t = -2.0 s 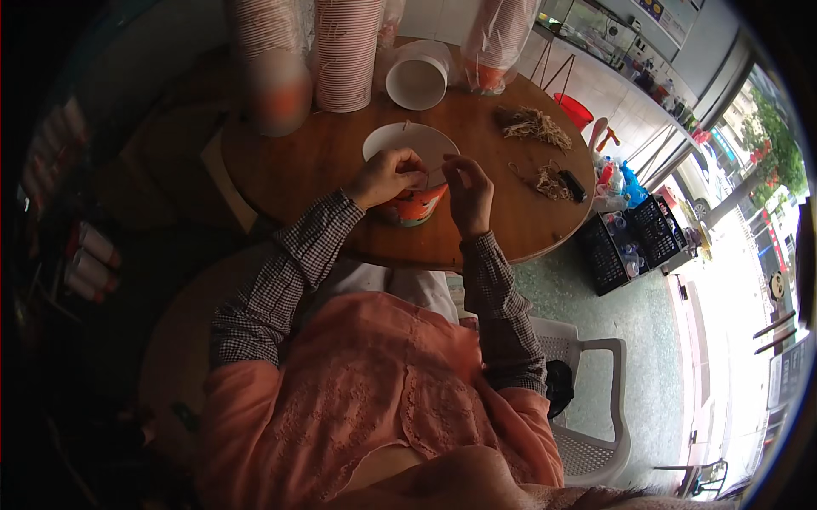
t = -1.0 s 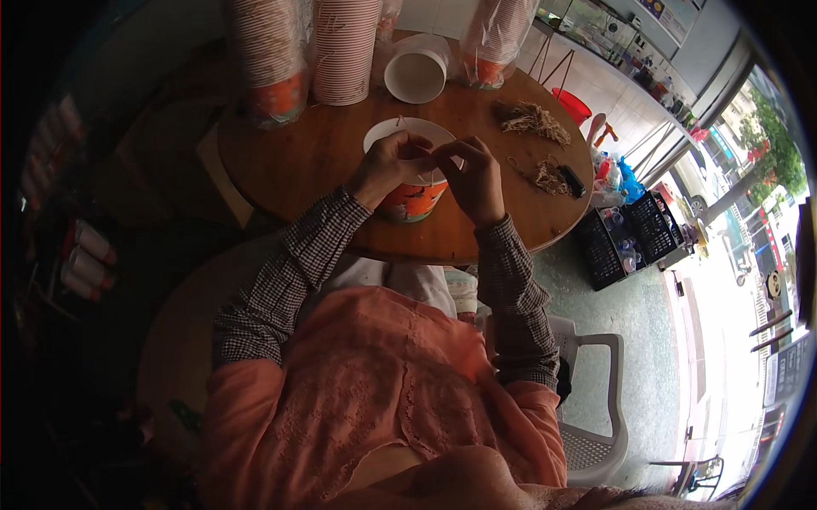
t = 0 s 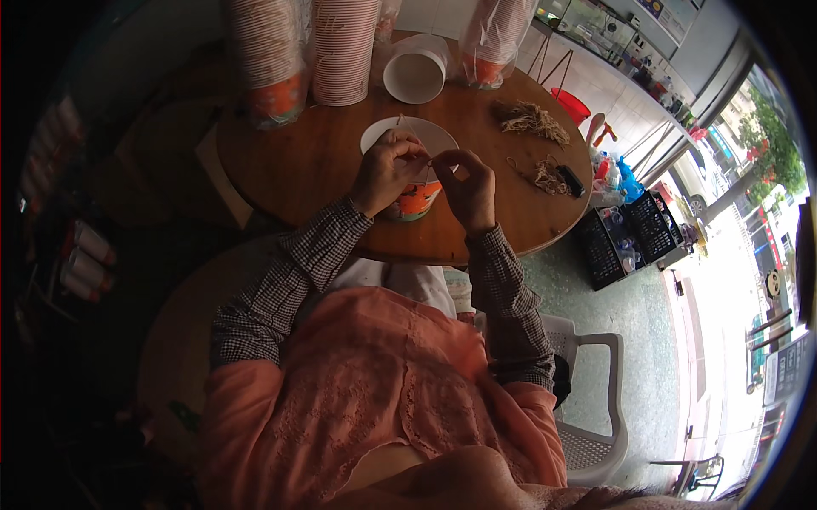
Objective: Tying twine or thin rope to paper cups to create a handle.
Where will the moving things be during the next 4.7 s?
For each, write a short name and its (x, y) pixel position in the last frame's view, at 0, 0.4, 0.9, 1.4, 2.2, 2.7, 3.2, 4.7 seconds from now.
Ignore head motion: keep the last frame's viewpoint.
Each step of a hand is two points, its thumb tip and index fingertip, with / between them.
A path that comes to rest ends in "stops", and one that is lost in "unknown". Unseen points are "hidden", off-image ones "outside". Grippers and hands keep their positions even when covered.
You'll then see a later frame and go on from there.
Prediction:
orange printed paper cup: (411, 178) (407, 178) (407, 174) (402, 186) (410, 162) (417, 180) (434, 176) (434, 153)
piece of twine: (428, 166) (425, 166) (424, 161) (405, 165) (420, 160) (427, 154) (471, 140) (430, 127)
left hand: (426, 160)/(424, 154) (422, 158)/(426, 155) (420, 149)/(429, 153) (396, 168)/(397, 164) (412, 176)/(411, 174) (424, 162)/(425, 162) (420, 183)/(411, 182) (373, 128)/(377, 124)
right hand: (441, 162)/(442, 158) (438, 160)/(439, 154) (439, 157)/(441, 151) (417, 164)/(411, 156) (432, 154)/(436, 152) (438, 157)/(438, 149) (492, 124)/(495, 112) (464, 206)/(471, 191)

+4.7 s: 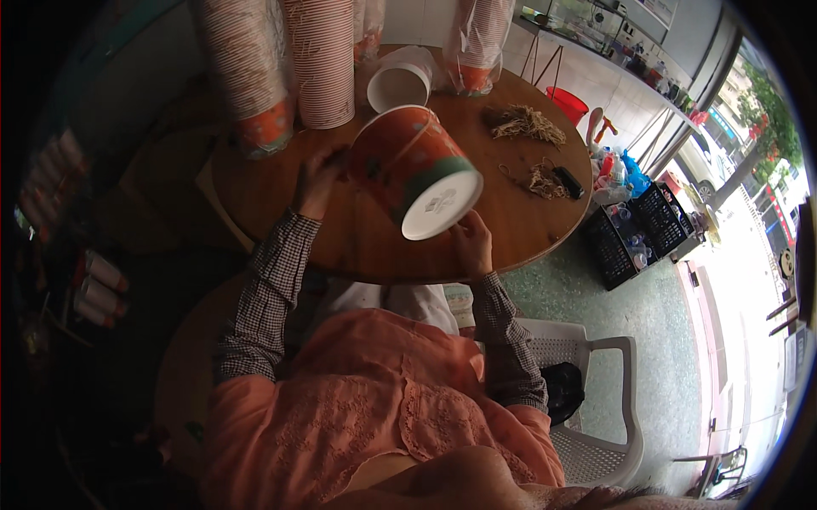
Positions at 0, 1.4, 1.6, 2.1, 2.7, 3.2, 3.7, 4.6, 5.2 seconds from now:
orange printed paper cup: (414, 170) outside outside outside outside outside outside outside hidden
orange printed paper cup: (398, 88) (398, 88) (398, 88) (398, 88) (398, 88) (398, 88) (398, 88) (403, 100) (413, 123)
left hand: (348, 152)/(353, 147) outside outside outside outside outside outside (376, 105)/(367, 103) (380, 159)/(377, 144)
right hand: (450, 221)/(458, 204) (381, 139)/(383, 100) (402, 157)/(400, 121) (413, 178)/(406, 143) (413, 189)/(402, 157) (413, 188)/(401, 158) (417, 179)/(410, 156) (430, 107)/(437, 109) (448, 150)/(452, 146)

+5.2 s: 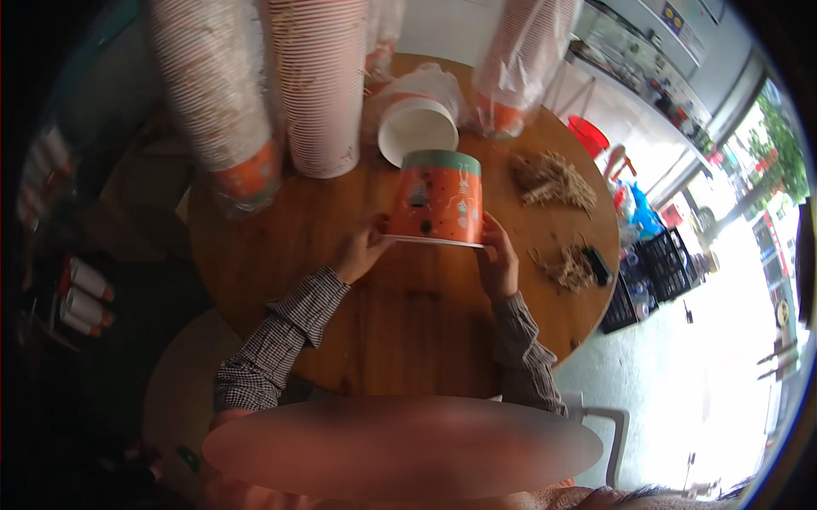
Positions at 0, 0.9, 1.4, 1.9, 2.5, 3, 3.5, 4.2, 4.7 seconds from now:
orange printed paper cup: (437, 199) (413, 210) stops
piece of twine: hidden hidden (494, 275) (458, 272) (355, 338) (461, 274) (429, 309) stops
small tangle of twine: (569, 268) (569, 268) (550, 279) (549, 269) stops
left hand: (390, 237)/(387, 214) (433, 321)/(444, 314) (449, 268)/(453, 275) (441, 265)/(443, 267) (413, 239)/(418, 245) (446, 299)/(444, 294) (429, 255)/(418, 264) (423, 262)/(423, 254) (421, 259)/(428, 252)
right hand: (477, 239)/(482, 234) (520, 251)/(525, 247) (457, 283)/(459, 279) (473, 278)/(479, 256) (502, 256)/(496, 255) (484, 239)/(471, 234) (438, 266)/(435, 258) (438, 266)/(441, 262) (440, 264)/(438, 264)

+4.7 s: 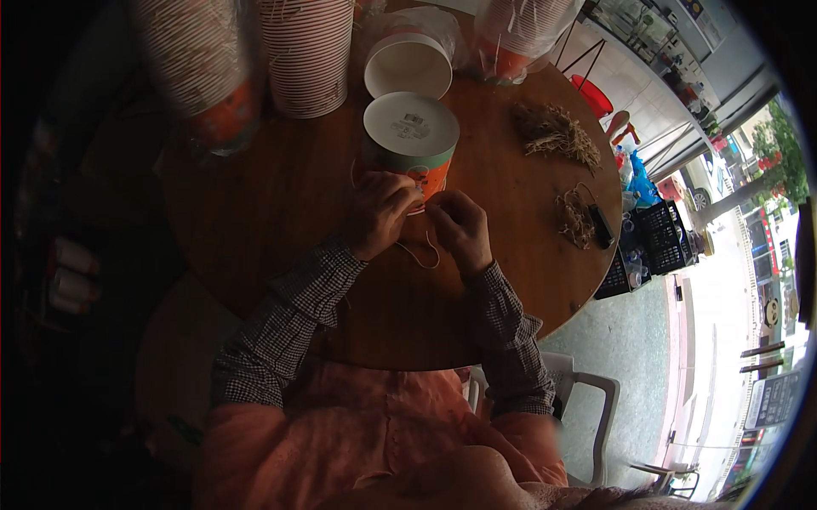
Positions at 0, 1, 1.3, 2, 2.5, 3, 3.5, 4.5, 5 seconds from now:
orange printed paper cup: (408, 144) (402, 164) (386, 173) (391, 152) (365, 134) (435, 138) (426, 141) (438, 146) (390, 287)
piece of twine: (426, 261) (394, 239) (400, 239) (398, 239) (402, 239) (414, 236) (419, 234) (416, 238) (437, 232)
left hand: (414, 202)/(422, 194) (328, 138)/(333, 133) (317, 122)/(336, 117) (353, 152)/(347, 135) (406, 162)/(383, 143) (410, 181)/(405, 164) (417, 190)/(413, 169) (428, 197)/(428, 192) (420, 207)/(430, 196)
right hand: (435, 209)/(433, 208) (484, 186)/(481, 185) (484, 186)/(482, 184) (462, 189)/(459, 188) (434, 202)/(434, 202) (439, 193)/(440, 188) (438, 193)/(441, 186) (431, 199)/(433, 189) (452, 249)/(448, 235)

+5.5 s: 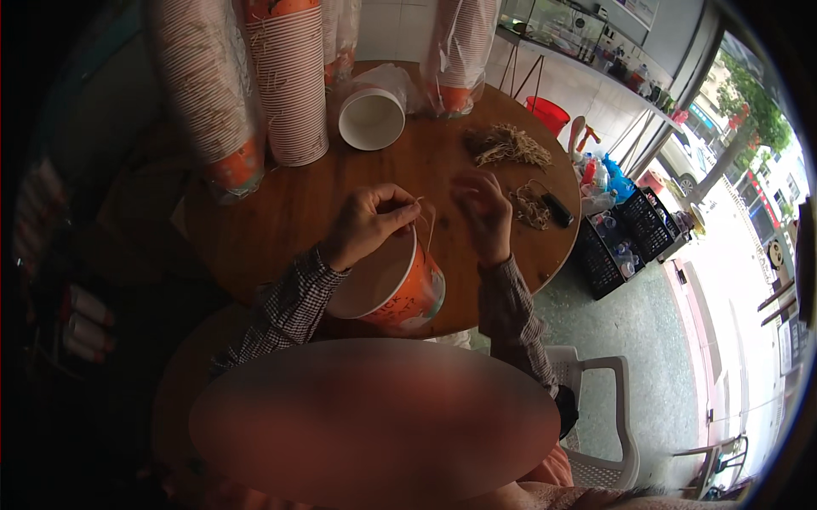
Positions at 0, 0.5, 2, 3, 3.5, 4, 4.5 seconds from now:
orange printed paper cup: (389, 280) (400, 266) (423, 265) (419, 268) stops
piece of twine: (431, 223) (442, 212) (475, 229) (468, 220) (466, 228) (471, 219) (470, 210)
left hand: (417, 208)/(418, 209) (432, 198)/(431, 199) (479, 215)/(478, 219) (470, 209)/(469, 209) stops
right hand: (446, 200)/(447, 188) (450, 211)/(445, 210) (488, 222)/(487, 216) (477, 223)/(478, 220) (479, 222)/(479, 219) stops

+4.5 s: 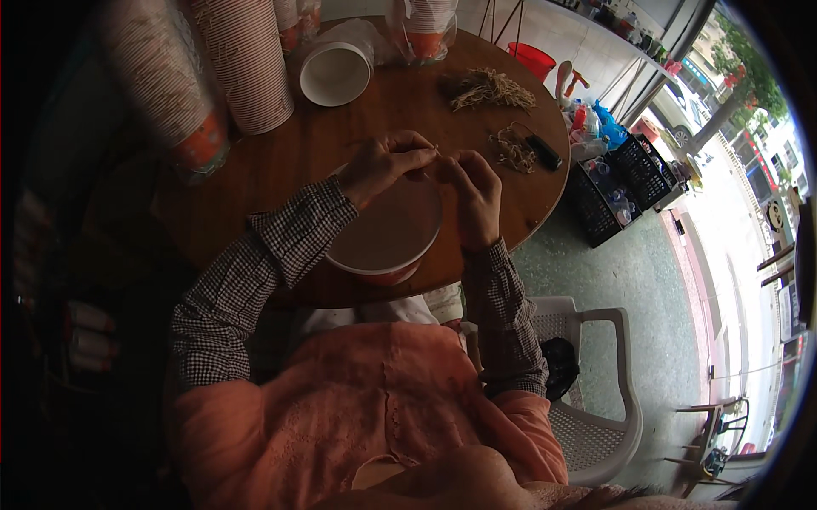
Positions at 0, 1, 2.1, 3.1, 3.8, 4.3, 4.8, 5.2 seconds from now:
orange printed paper cup: (387, 227) (387, 227) (385, 225) (307, 247) (320, 236) stops
piece of twine: (437, 154) (443, 172) (449, 175) (383, 175) (386, 252) (365, 269) (372, 270) (372, 270)
left hand: (434, 152)/(436, 156) (439, 164)/(436, 161) (441, 166)/(440, 162) (333, 129)/(334, 124) (346, 307)/(353, 313) (325, 311)/(335, 321) (343, 324)/(336, 324) (344, 327)/(339, 324)
right hand: (450, 161)/(446, 161) (465, 174)/(458, 178) (482, 124)/(478, 111) (474, 205)/(464, 197) (404, 298)/(394, 283) (362, 322)/(361, 317) (361, 330)/(358, 324) (361, 329)/(362, 321)

